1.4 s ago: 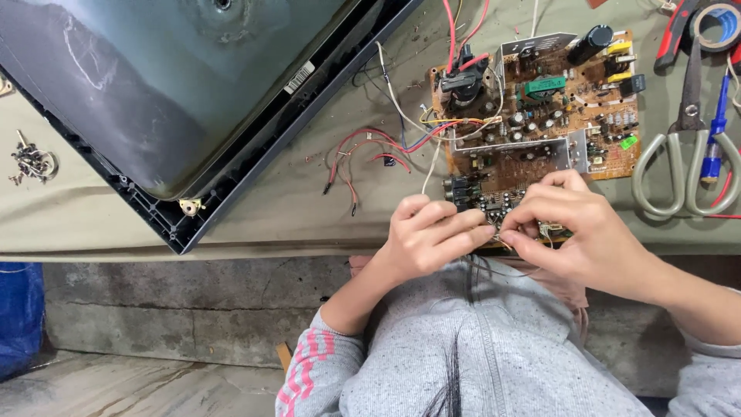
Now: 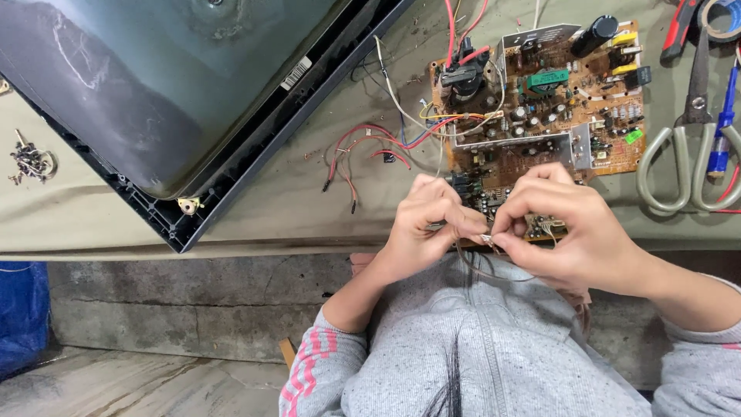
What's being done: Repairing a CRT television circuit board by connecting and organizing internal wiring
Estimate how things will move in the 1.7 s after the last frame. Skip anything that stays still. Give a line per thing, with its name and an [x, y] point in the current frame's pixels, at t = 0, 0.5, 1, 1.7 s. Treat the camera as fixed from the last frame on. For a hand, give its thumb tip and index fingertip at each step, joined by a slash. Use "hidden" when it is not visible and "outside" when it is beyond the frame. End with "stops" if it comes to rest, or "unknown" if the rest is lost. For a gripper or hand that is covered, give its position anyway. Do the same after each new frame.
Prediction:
right hand: [494, 240]/[502, 238] [508, 239]/[507, 233] [494, 242]/[485, 235] [498, 229]/[497, 223]

